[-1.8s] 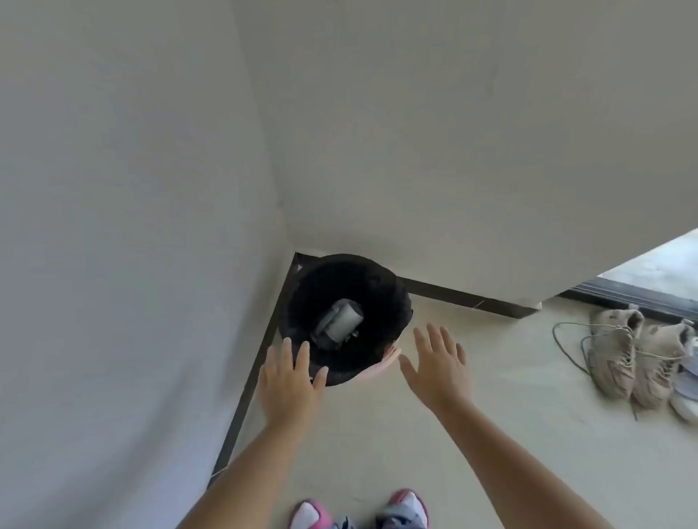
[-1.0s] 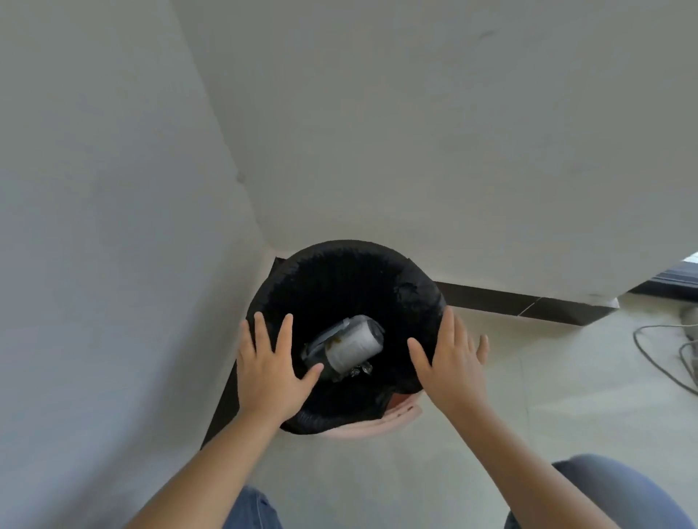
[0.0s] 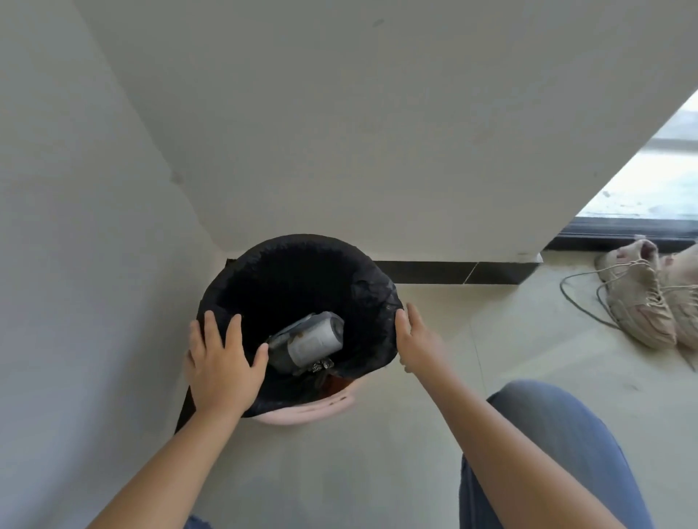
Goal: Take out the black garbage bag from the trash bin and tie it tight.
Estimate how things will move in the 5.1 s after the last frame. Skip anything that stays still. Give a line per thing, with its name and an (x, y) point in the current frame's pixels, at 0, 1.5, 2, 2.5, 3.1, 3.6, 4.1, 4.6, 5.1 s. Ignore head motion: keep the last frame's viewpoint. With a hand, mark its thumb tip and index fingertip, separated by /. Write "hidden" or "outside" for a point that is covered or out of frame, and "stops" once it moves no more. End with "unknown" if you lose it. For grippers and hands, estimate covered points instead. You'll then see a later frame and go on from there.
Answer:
black garbage bag: (302, 319) (313, 312) (303, 316) (305, 316) (304, 308) (316, 311) (299, 309) (287, 316) (290, 314)
left hand: (262, 343)/(234, 313) (261, 341)/(233, 318) (235, 346)/(212, 332) (215, 395)/(205, 390) (172, 299)/(164, 314) (214, 296)/(190, 290) (176, 274)/(195, 258) (180, 298)/(198, 290) (168, 269)/(182, 293)
right hand: (398, 310)/(408, 301) (422, 264)/(414, 265) (356, 310)/(358, 309) (337, 335)/(344, 336) (359, 271)/(379, 258) (370, 258)/(382, 263) (334, 195)/(319, 198) (322, 286)/(326, 295) (313, 341)/(321, 360)

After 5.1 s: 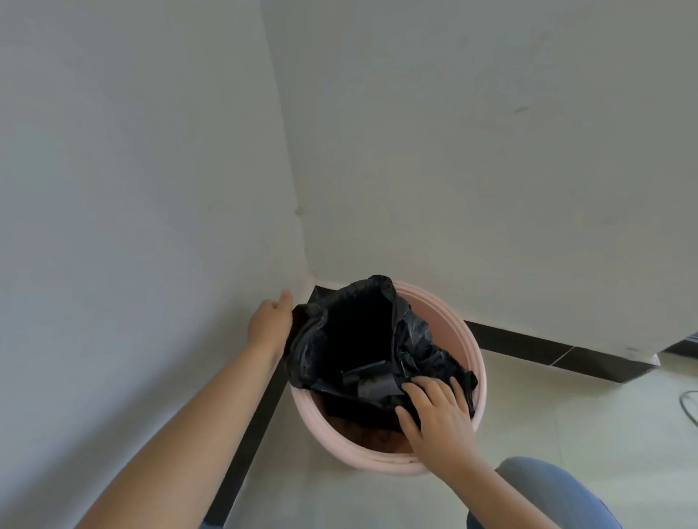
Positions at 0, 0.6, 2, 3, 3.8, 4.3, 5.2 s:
black garbage bag: (369, 354) (371, 350) (376, 367) (395, 396) (396, 385) (400, 392) (436, 390)
left hand: (287, 291)/(289, 314) (299, 304)/(300, 315) (352, 357)/(337, 372) (310, 359)/(312, 365) (303, 359)/(311, 367) (321, 323)/(326, 322) (439, 464)/(410, 374)
right hand: (400, 391)/(400, 411) (403, 388)/(399, 406) (436, 388)/(443, 380) (455, 382)/(475, 344) (461, 387)/(475, 352) (454, 396)/(473, 351) (515, 306)/(513, 318)

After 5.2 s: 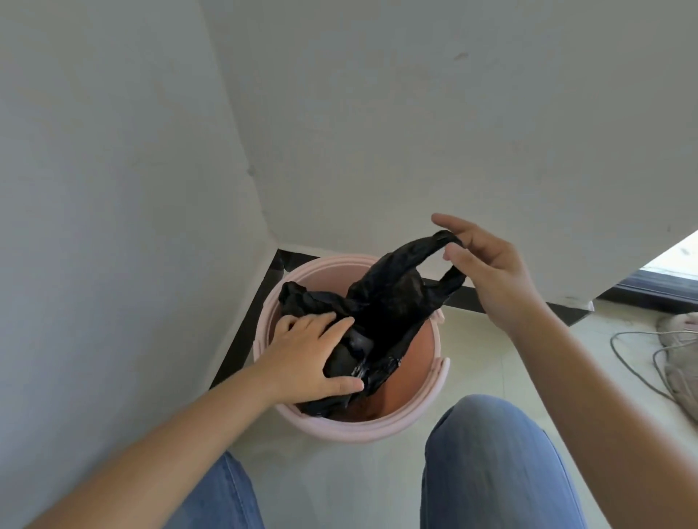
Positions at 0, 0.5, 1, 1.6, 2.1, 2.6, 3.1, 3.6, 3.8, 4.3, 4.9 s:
black garbage bag: (369, 333) (362, 330) (358, 342) (347, 357) (345, 354) (341, 361) (333, 362) (342, 361) (344, 357) (346, 354) (342, 345)
left hand: (370, 396)/(354, 323) (282, 269)/(292, 273) (323, 329)/(270, 265) (291, 319)/(296, 321) (285, 301)/(298, 308) (328, 336)/(328, 322) (331, 292)/(339, 306) (341, 316)/(334, 337) (341, 328)/(332, 335) (329, 309)/(329, 307) (293, 285)/(315, 297)
right hand: (438, 249)/(435, 261) (483, 201)/(482, 219) (395, 296)/(433, 236) (402, 272)/(391, 284) (401, 286)/(384, 286) (353, 295)/(361, 300) (332, 343)/(343, 351) (355, 331)/(359, 348) (358, 318)/(359, 331) (351, 328)/(358, 333) (367, 270)/(378, 272)

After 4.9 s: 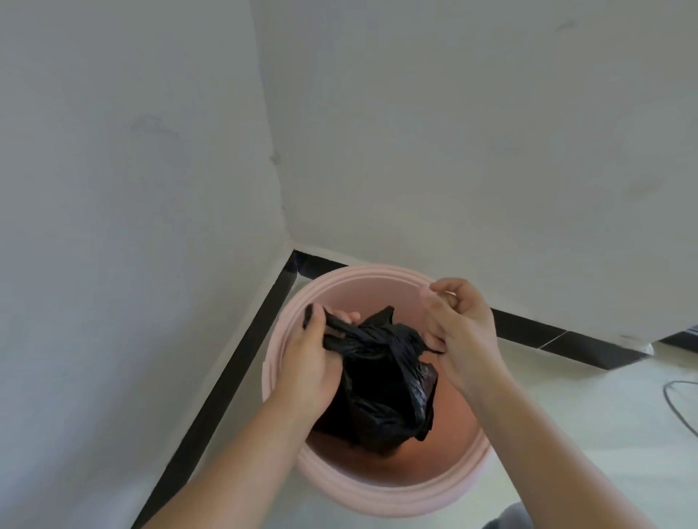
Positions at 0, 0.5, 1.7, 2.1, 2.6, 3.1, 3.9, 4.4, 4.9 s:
black garbage bag: (378, 384) (401, 384) (383, 403) (380, 411) (389, 435) (386, 425) (380, 417) (376, 374) (374, 422)
left hand: (319, 298)/(348, 317) (231, 265)/(232, 307) (333, 366)/(335, 367) (342, 323)/(346, 327) (401, 376)/(394, 402) (354, 357)/(378, 362) (359, 374)/(376, 366) (372, 387)/(365, 388) (327, 339)/(345, 329)
right hand: (416, 289)/(433, 294) (521, 297)/(536, 322) (404, 348)/(408, 340) (414, 322)/(427, 362) (399, 362)/(398, 359) (421, 369)/(452, 385) (423, 352)/(448, 394) (408, 360)/(395, 316) (364, 375)/(368, 384)

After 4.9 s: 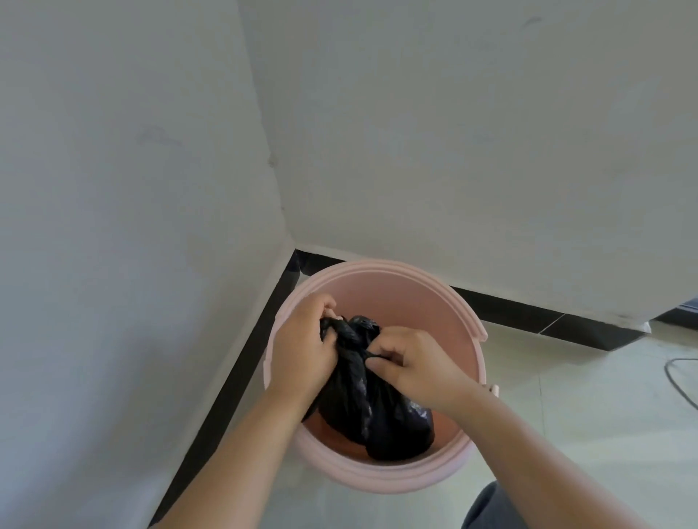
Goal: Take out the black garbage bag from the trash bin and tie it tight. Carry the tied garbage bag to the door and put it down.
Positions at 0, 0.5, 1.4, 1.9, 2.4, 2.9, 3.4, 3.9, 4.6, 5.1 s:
black garbage bag: (374, 398) (381, 402) (381, 406) (379, 411) (390, 401) (403, 390) (397, 399) (404, 341) hidden hidden
left hand: (328, 325)/(344, 314) (352, 340)/(371, 318) (373, 359)/(387, 356) (373, 370)/(368, 366) (336, 350)/(341, 355) (333, 291)/(343, 278) (365, 309)/(359, 297) (395, 259)/(411, 237) unknown
right hand: (363, 356)/(367, 364) (386, 357)/(386, 363) (401, 348)/(385, 324) (392, 370)/(393, 368) (424, 337)/(435, 348) (436, 309)/(436, 305) (432, 332)/(448, 280) (447, 314)/(463, 282) unknown

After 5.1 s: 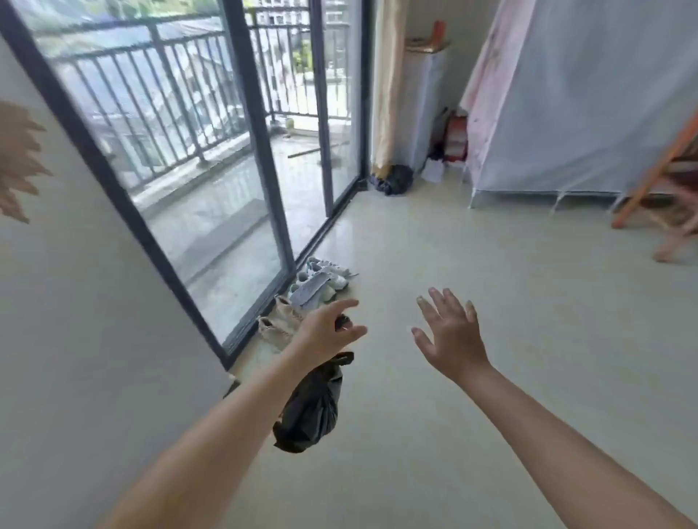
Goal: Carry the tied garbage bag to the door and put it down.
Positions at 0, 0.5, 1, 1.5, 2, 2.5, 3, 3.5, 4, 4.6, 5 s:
black garbage bag: (311, 406) outside outside outside outside outside outside outside outside outside outside
left hand: (367, 323)/(360, 294) outside outside outside outside outside outside outside outside outside outside
right hand: (416, 339)/(422, 330) outside outside outside outside outside outside outside outside outside outside

